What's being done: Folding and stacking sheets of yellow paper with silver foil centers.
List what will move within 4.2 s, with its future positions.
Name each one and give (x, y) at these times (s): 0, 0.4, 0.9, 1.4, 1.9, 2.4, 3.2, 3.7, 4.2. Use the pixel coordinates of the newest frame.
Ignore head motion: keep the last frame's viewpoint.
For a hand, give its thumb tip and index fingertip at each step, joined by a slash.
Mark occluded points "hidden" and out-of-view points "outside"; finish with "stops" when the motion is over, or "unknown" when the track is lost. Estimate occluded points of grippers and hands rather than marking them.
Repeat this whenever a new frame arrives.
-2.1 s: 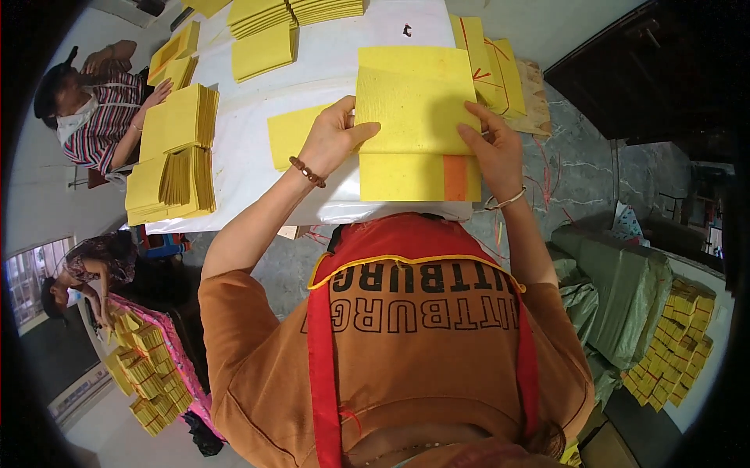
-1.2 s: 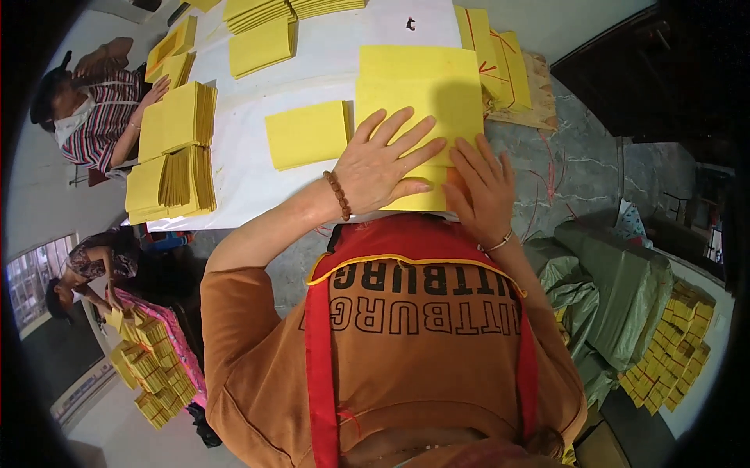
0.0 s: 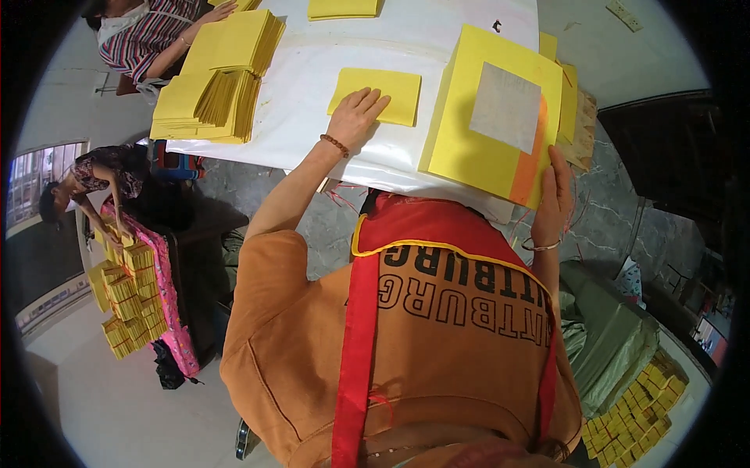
yellow foil-centered paper bunch: (377, 96) (377, 94) (379, 93) (394, 93) stops
left hand: (372, 116)/(387, 96) (374, 120)/(387, 95) (371, 115)/(388, 88) (486, 186)/(500, 167) (492, 176)/(492, 169) (483, 168)/(492, 149) (455, 101)/(439, 105) (462, 94)/(458, 95) (498, 171)/(528, 129)

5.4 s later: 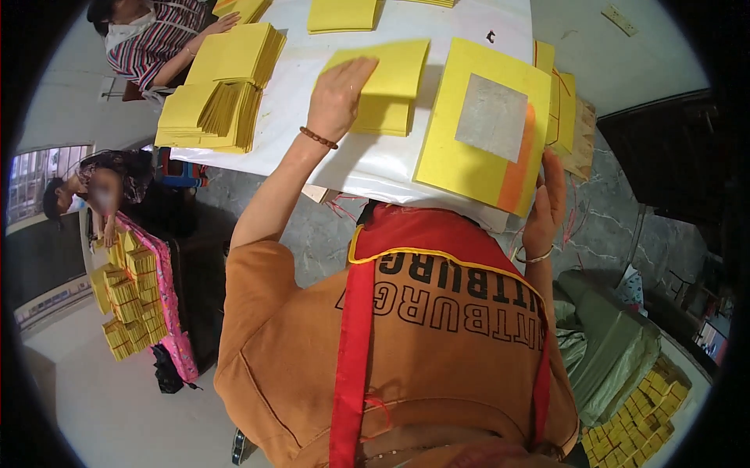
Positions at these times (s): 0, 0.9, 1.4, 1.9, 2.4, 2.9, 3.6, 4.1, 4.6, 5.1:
yellow foil-centered paper bunch: (381, 68) (374, 101) (364, 96) stops
yellow foil-centered paper bunch: (486, 123) (486, 123) (483, 122) (489, 118) (488, 117) (487, 119) (496, 89) stops
left hand: (354, 86)/(372, 57) (367, 120)/(382, 86) (466, 193)/(478, 175) (469, 173)/(469, 169) (468, 168)/(465, 161) (431, 121)/(455, 109) (453, 84)/(454, 70) (453, 81)/(449, 53) (490, 152)/(512, 114) (490, 124)/(506, 92)
right hand: (540, 186)/(553, 155) (520, 183)/(522, 167) (518, 178)/(517, 165) (536, 176)/(518, 163) (512, 182)/(516, 167) (517, 163)/(519, 147) (533, 118)/(537, 106) (532, 112)/(537, 102) (533, 117)/(540, 104) (546, 138)/(529, 114)

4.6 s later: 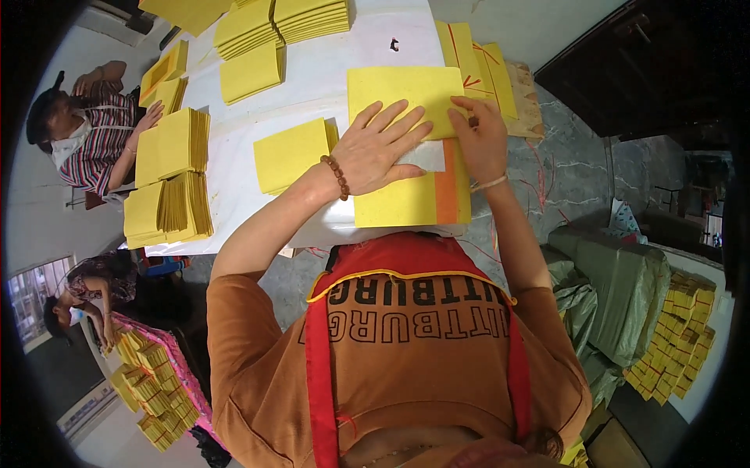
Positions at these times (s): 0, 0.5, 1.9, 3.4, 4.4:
yellow foil-centered paper bunch: (405, 103) (403, 106) (301, 159) (296, 166) (296, 166)
left hand: (417, 171)/(426, 125) (409, 143)/(414, 105) (315, 179)/(308, 146) (407, 198)/(406, 193) (359, 174)/(381, 154)
right hand: (451, 117)/(454, 99) (467, 136)/(444, 117) (464, 164)/(461, 144) (456, 161)/(443, 156) (457, 172)/(448, 160)

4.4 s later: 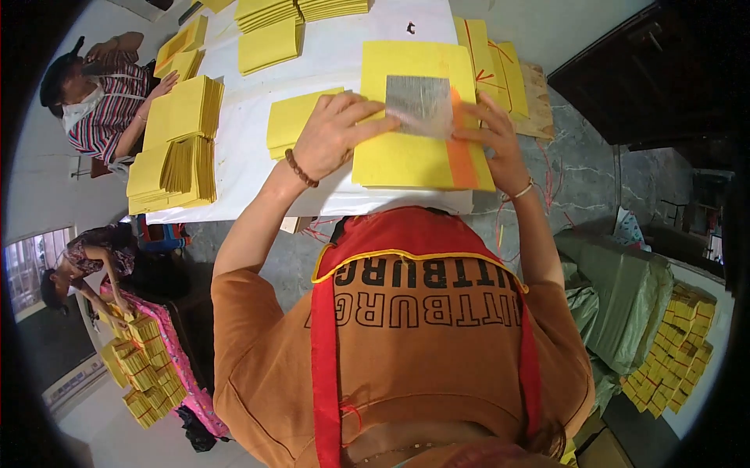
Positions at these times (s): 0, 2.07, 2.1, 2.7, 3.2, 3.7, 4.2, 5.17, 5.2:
yellow foil-centered paper bunch: (420, 115) (417, 99) (415, 100) (340, 67) (314, 125) (313, 127) (305, 113) stops
left hand: (369, 134)/(393, 116) (425, 149)/(435, 107) (424, 146)/(434, 107) (312, 91)/(334, 57) (315, 154)/(316, 123) (312, 156)/(319, 125) (411, 166)/(422, 132) (410, 157)/(407, 156) (409, 156)/(406, 156)
right hand: (467, 143)/(459, 129) (451, 155)/(455, 120) (452, 154)/(456, 120) (490, 137)/(496, 101) (469, 144)/(468, 116) (464, 145)/(464, 120) (462, 130)/(463, 111) (467, 127)/(458, 117) (469, 126)/(458, 116)

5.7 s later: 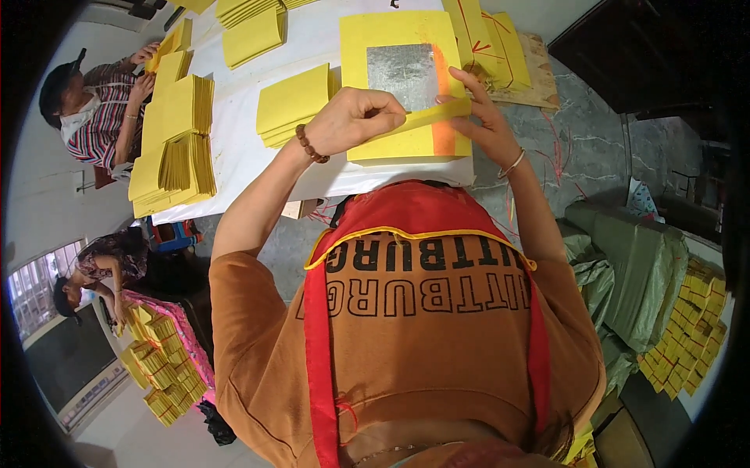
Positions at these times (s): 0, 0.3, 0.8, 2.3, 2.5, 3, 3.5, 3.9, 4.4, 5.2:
yellow foil-centered paper bunch: (402, 80) (406, 84) (408, 85) (401, 69) (399, 69) (401, 66) (313, 46) (300, 100) (300, 103) (288, 95)
left hand: (394, 125)/(396, 126) (359, 113)/(377, 89) (357, 111)/(358, 105) (416, 133)/(420, 79) (414, 136)/(416, 80) (415, 104)/(431, 64) (299, 77)/(311, 41) (303, 127)/(307, 101) (313, 139)/(306, 100) (409, 143)/(413, 127)
right hand: (453, 121)/(441, 101) (457, 110)/(447, 94) (454, 120)/(446, 103) (448, 80)/(450, 66) (436, 124)/(442, 87) (470, 94)/(450, 78) (514, 79)/(489, 66) (492, 85)/(479, 74) (459, 106)/(460, 87) (456, 103)/(451, 97)

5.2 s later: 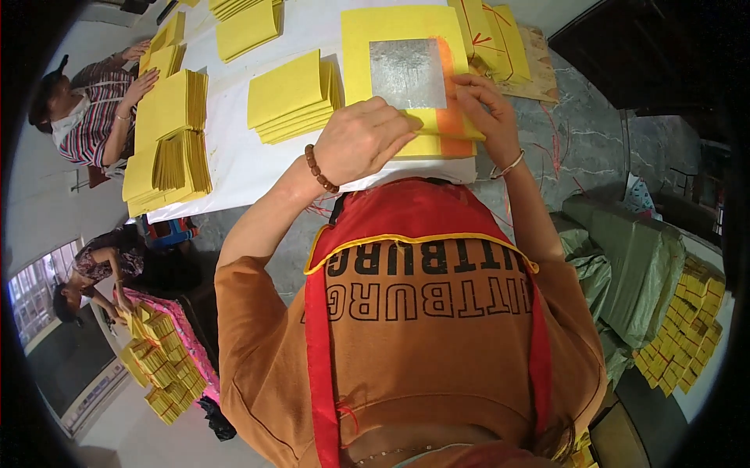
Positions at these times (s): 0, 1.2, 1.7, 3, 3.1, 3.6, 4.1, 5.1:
yellow foil-centered paper bunch: (407, 76) (407, 85) (404, 67) (402, 73) (406, 74) (404, 68) (288, 68) (292, 87)
left hand: (410, 142)/(415, 125) (362, 121)/(363, 111) (364, 79)/(355, 89) (421, 141)/(417, 81) (422, 139)/(419, 80) (418, 108)/(438, 72) (277, 91)/(288, 63) (298, 117)/(299, 86)
right hand: (458, 99)/(453, 93) (450, 136)/(444, 122) (449, 86)/(450, 66) (458, 107)/(463, 78) (442, 134)/(440, 101) (497, 84)/(465, 71) (504, 81)/(481, 68) (476, 97)/(470, 83)

